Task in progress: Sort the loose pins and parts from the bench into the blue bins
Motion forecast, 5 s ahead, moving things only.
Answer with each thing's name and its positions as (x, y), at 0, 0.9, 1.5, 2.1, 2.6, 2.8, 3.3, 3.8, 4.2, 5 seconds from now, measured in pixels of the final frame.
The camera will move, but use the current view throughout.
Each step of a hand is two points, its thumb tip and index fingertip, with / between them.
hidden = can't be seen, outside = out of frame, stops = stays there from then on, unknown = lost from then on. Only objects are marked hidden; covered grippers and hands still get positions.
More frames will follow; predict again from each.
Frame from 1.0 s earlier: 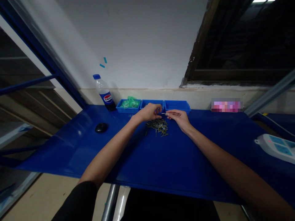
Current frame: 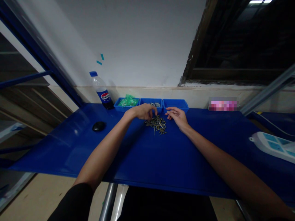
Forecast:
left hand: (148, 120)/(156, 117) (150, 118)/(152, 116) (143, 121)/(149, 120) (157, 115)/(162, 110) (159, 114)/(162, 111) (154, 115)/(162, 116) (150, 116)/(155, 117) (150, 115)/(157, 114) (163, 116)/(165, 112) (146, 117)/(154, 117)
right hand: (167, 112)/(166, 109) (168, 110)/(170, 104) (167, 112)/(167, 108) (164, 115)/(163, 112) (165, 114)/(166, 112) (170, 110)/(171, 106) (168, 111)/(169, 108) (167, 112)/(168, 110) (164, 117)/(164, 114) (168, 113)/(168, 108)

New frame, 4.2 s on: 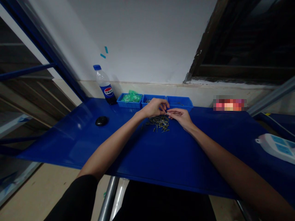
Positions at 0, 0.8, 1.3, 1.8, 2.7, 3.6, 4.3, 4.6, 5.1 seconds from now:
left hand: (167, 113)/(168, 109) (149, 114)/(156, 114) (152, 113)/(159, 111) (154, 112)/(160, 110) (159, 116)/(165, 111) (151, 116)/(156, 115) (164, 115)/(167, 110) (160, 114)/(162, 110) (152, 115)/(157, 115)
right hand: (167, 114)/(167, 112) (172, 110)/(172, 105) (170, 111)/(170, 107) (171, 112)/(170, 108) (164, 118)/(163, 115) (172, 111)/(171, 106) (167, 115)/(167, 112) (170, 112)/(169, 110) (173, 111)/(173, 104)

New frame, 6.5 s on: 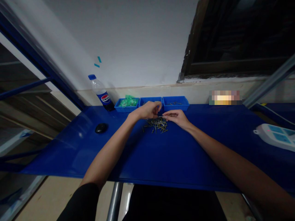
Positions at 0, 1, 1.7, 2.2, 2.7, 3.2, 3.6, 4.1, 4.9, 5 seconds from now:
left hand: (157, 117)/(159, 112) (151, 114)/(156, 114) (159, 114)/(161, 111) (150, 116)/(155, 115) (150, 118)/(156, 116) (150, 116)/(157, 115) (153, 114)/(157, 113) (158, 114)/(161, 112) (151, 117)/(155, 114) (152, 116)/(156, 113)
right hand: (164, 117)/(163, 115) (166, 114)/(165, 111) (166, 115)/(165, 112) (168, 111)/(167, 105) (168, 112)/(167, 107) (168, 112)/(166, 107) (165, 114)/(164, 110) (165, 114)/(165, 112) (169, 112)/(167, 107) (169, 112)/(167, 107)

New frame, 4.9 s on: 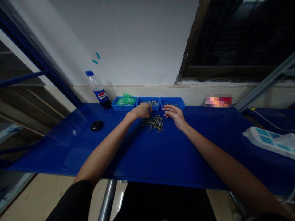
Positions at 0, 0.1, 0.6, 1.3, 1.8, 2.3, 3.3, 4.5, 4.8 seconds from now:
left hand: (147, 116)/(152, 114) (148, 115)/(153, 112) (158, 112)/(158, 109) (149, 115)/(153, 114) (148, 116)/(154, 115) (156, 113)/(157, 109) (152, 117)/(158, 117) (154, 112)/(162, 111) (156, 112)/(159, 110)
right hand: (165, 112)/(164, 107) (165, 112)/(164, 107) (162, 115)/(161, 112) (166, 111)/(165, 104) (165, 112)/(164, 105) (162, 115)/(160, 111) (166, 111)/(166, 102) (164, 114)/(161, 108) (162, 115)/(161, 110)

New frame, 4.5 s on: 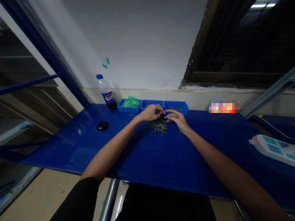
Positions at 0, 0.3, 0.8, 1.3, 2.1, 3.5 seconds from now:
left hand: (158, 115)/(166, 115) (160, 115)/(163, 114) (163, 116)/(164, 114) (163, 117)/(165, 115) (153, 120)/(158, 120) (164, 117)/(165, 114)

